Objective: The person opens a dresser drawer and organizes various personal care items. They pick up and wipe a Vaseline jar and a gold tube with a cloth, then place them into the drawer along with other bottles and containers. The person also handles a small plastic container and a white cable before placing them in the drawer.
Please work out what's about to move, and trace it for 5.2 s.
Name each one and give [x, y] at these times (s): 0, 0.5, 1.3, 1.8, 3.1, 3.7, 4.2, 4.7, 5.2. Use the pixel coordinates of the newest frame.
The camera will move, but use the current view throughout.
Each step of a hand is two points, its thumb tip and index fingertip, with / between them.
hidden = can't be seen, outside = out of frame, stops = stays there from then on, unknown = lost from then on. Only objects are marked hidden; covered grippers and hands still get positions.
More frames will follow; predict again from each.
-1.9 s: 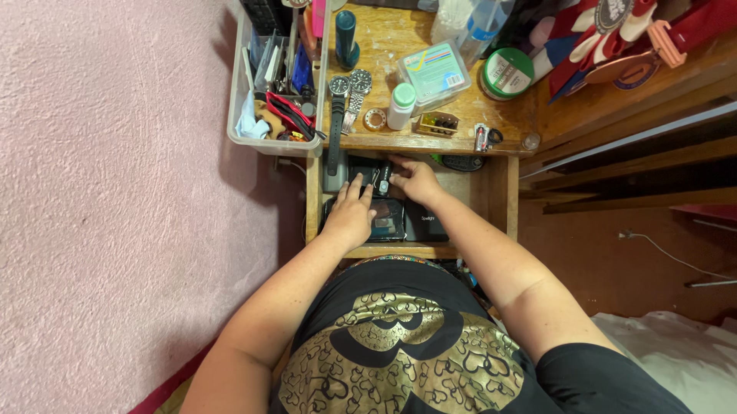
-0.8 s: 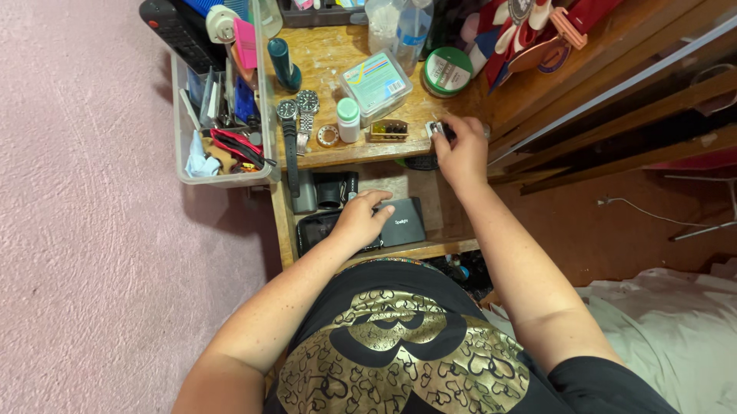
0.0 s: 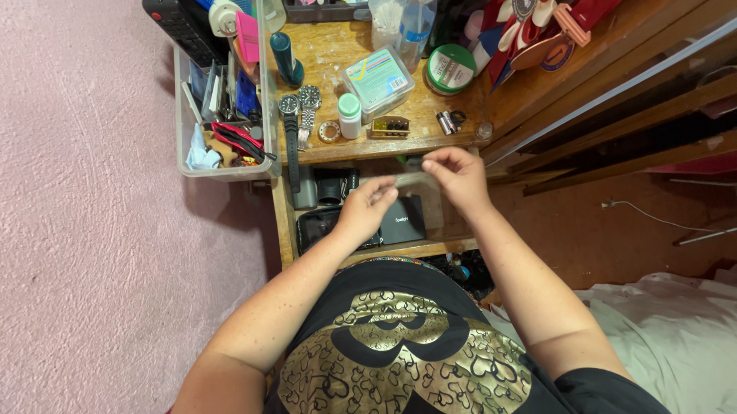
small amber-gold rectangular case: [389, 127] [389, 127] [389, 127] [389, 127] [389, 127] [408, 157] [431, 188] [431, 194] [450, 210]
silver razor blade: [421, 162] [390, 192] [372, 195] [430, 177] hidden hidden hidden hidden hidden
left hand: [395, 193]/[396, 181] [385, 193]/[387, 194] [361, 192]/[362, 192] [355, 199]/[356, 194] [363, 205]/[361, 197] [355, 201]/[354, 194] [362, 213]/[359, 201] [417, 205]/[411, 183] [444, 202]/[445, 191]
right hand: [426, 164]/[427, 160] [400, 195]/[396, 190] [382, 194]/[383, 194] [439, 186]/[438, 186] [412, 146]/[415, 137] [418, 168]/[422, 152] [437, 198]/[445, 185] [459, 186]/[463, 174] [477, 199]/[480, 189]

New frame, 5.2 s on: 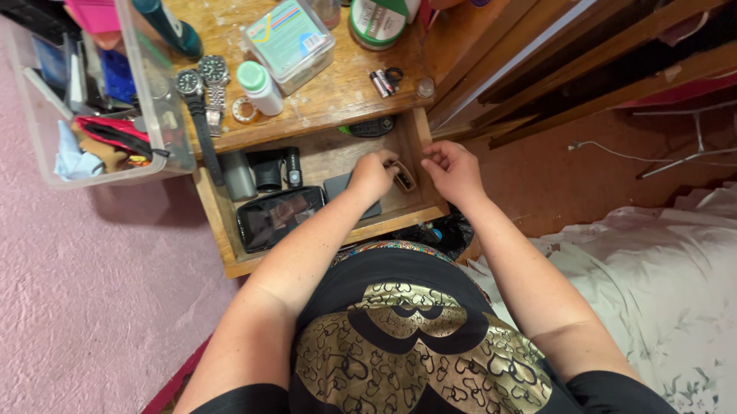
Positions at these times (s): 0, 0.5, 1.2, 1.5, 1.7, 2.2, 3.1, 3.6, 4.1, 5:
small amber-gold rectangular case: [402, 176] [415, 187] [414, 188] [410, 182] stops
bunch of small batteries with black ring: [383, 82] [383, 82] [383, 82] [383, 82] [383, 82] [366, 87] [344, 130] [318, 152] [280, 148] [241, 94]
round green-lidded jar: [378, 20] [378, 20] [378, 20] [378, 20] [378, 20] [378, 20] [378, 20] [378, 20] [357, 7] [336, 28]
left hand: [395, 168]/[395, 156] [403, 181]/[408, 167] [412, 204]/[402, 171] [403, 187]/[394, 164] [387, 170]/[382, 157] [361, 150]/[361, 145] [332, 133]/[340, 132] [312, 141]/[316, 133] [288, 148]/[295, 139] [214, 66]/[216, 48]
right hand: [425, 163]/[427, 152] [424, 161]/[427, 150] [422, 164]/[425, 153] [429, 143]/[431, 127] [414, 117]/[414, 92] [364, 97]/[364, 79] [343, 134]/[344, 122] [316, 165]/[307, 128] [327, 75]/[341, 17] [327, 100]/[330, 47]

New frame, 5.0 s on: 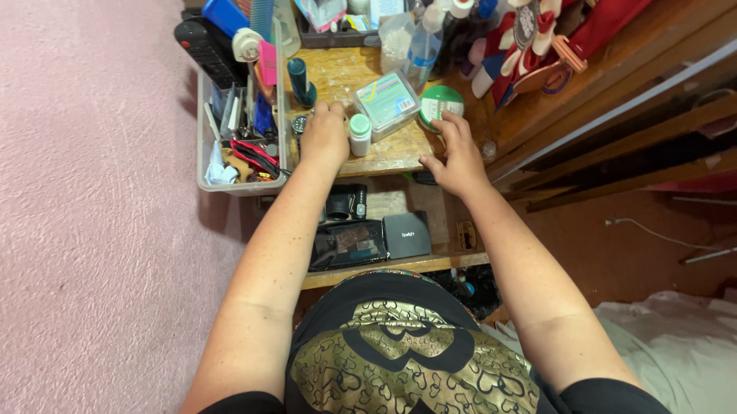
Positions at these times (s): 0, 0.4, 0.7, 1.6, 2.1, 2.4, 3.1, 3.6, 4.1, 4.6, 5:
bunch of small batteries with black ring: [356, 147] [348, 123] hidden hidden hidden [339, 138] stops
round green-lidded jar: [441, 107] [441, 107] [436, 114] [411, 123] [408, 132] stops
white pill bottle with mint cap: [359, 135] [359, 135] [361, 131] [370, 119] [366, 134] stops
clear plastic box with green label: [386, 103] [386, 103] [383, 101] [364, 85] [360, 96] stops
white glue bottle with blue cap: [483, 82] [483, 82] [483, 82] [483, 82] hidden hidden hidden hidden [437, 184] [431, 210] [441, 220]
left hand: [336, 124]/[341, 111] [340, 141]/[342, 106] [370, 146]/[358, 103] [384, 135]/[366, 95] [394, 145]/[388, 118] [390, 158]/[388, 136] [386, 177]/[385, 159] [398, 188]/[397, 173] [426, 181]/[431, 166] [405, 201]/[421, 212] [407, 225]/[403, 218]
right hand: [423, 160]/[434, 121] [424, 159]/[436, 122] [421, 163]/[431, 130] [413, 178]/[414, 130] [450, 96]/[476, 51] [454, 87]/[475, 38] [461, 82]/[455, 72] [449, 122]/[430, 105] [455, 196]/[438, 170] [455, 207]/[451, 196] [452, 215]/[451, 208]

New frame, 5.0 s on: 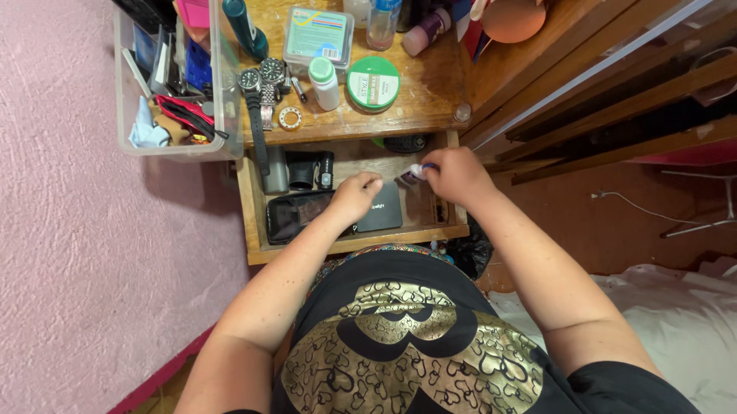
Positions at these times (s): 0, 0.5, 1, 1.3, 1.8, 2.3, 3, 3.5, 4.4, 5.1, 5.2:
round green-lidded jar: [373, 83] [373, 83] [373, 83] [373, 83] [373, 83] [373, 78] [352, 100] stops
white glue bottle with blue cap: [413, 175] [429, 153] [418, 199] stops
small purple bottle with pink cap: [426, 32] [426, 32] [426, 32] [426, 32] [426, 32] [426, 32] [422, 26] [406, 43] [345, 89] stops
left hand: [381, 181]/[379, 175] [391, 189]/[388, 180] [408, 194]/[406, 173] [408, 198]/[411, 180] [390, 172]/[391, 161] [346, 149]/[345, 136] [340, 141]/[338, 131] [328, 143]/[326, 134] [346, 144]/[345, 131] [351, 155]/[351, 144] [351, 156]/[351, 147]
right hand: [426, 169]/[425, 162] [436, 155]/[437, 144] [424, 182]/[421, 178] [426, 185]/[419, 185] [413, 130]/[414, 123] [360, 111]/[388, 54] [406, 65]/[413, 23] [408, 56]/[409, 39] [359, 108]/[374, 64] [427, 83]/[433, 43] [437, 65]/[447, 26]

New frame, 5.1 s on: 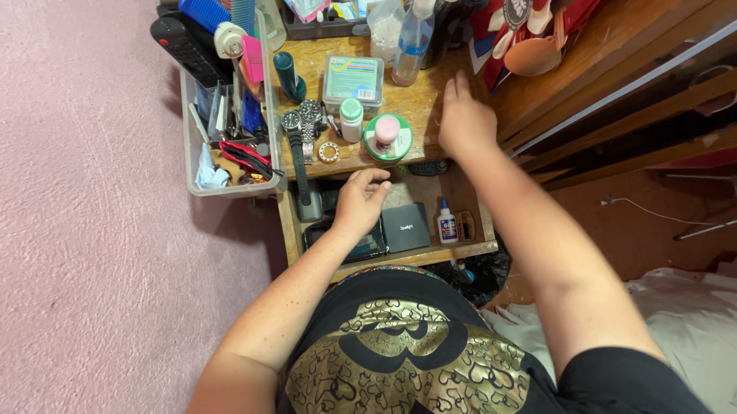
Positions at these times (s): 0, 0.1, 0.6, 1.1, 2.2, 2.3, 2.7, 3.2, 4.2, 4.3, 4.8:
round green-lidded jar: [388, 138] [388, 138] [388, 138] [388, 138] [388, 138] [388, 138] [388, 138] [388, 138] [450, 185] [439, 206] [417, 219]
small purple bottle with pink cap: [387, 131] [387, 131] [387, 131] [387, 131] [387, 131] [387, 131] [387, 131] [387, 131] [426, 224] [414, 233] [399, 239]
clear spray bottle with blue label: [411, 47] [411, 47] [411, 47] [411, 47] [458, 80] [470, 105] [413, 182] [384, 187] [398, 180] stops
left hand: [387, 185]/[386, 176] [387, 187]/[386, 178] [379, 185]/[378, 176] [373, 176]/[372, 166] [461, 400]/[480, 377] outside/[482, 393] [456, 358]/[463, 317] [380, 157]/[364, 115] [422, 244]/[430, 209] [414, 250]/[424, 222] [393, 248]/[406, 232]
right hand: [452, 117]/[455, 82] [458, 100]/[465, 66] [463, 93]/[471, 83] [435, 68]/[445, 51] [452, 88]/[473, 66] [470, 118]/[490, 97] [416, 193]/[422, 173] [403, 189]/[399, 163] [448, 217]/[441, 158] [445, 236]/[431, 179] [423, 247]/[410, 200]

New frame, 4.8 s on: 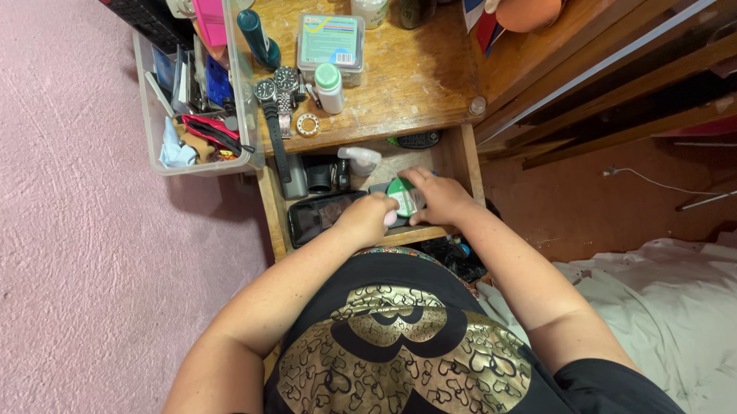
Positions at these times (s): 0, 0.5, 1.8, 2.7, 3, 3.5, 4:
round green-lidded jar: [403, 197] [421, 205] stops
dark bottle with red and white cap: [411, 13] [411, 13] [432, 97] [421, 152] [422, 165] [410, 168] [386, 164]
left hand: [383, 226]/[397, 210] [408, 170]/[410, 157] [441, 153]/[425, 70] [413, 176]/[438, 133] [398, 178]/[438, 166] [393, 155]/[431, 177] [374, 140]/[413, 152]
right hand: [414, 225]/[401, 176] [429, 51]/[447, 14] [466, 103]/[476, 39] [439, 158]/[461, 108] [431, 171]/[458, 123] [420, 171]/[448, 123] [404, 222]/[408, 195]

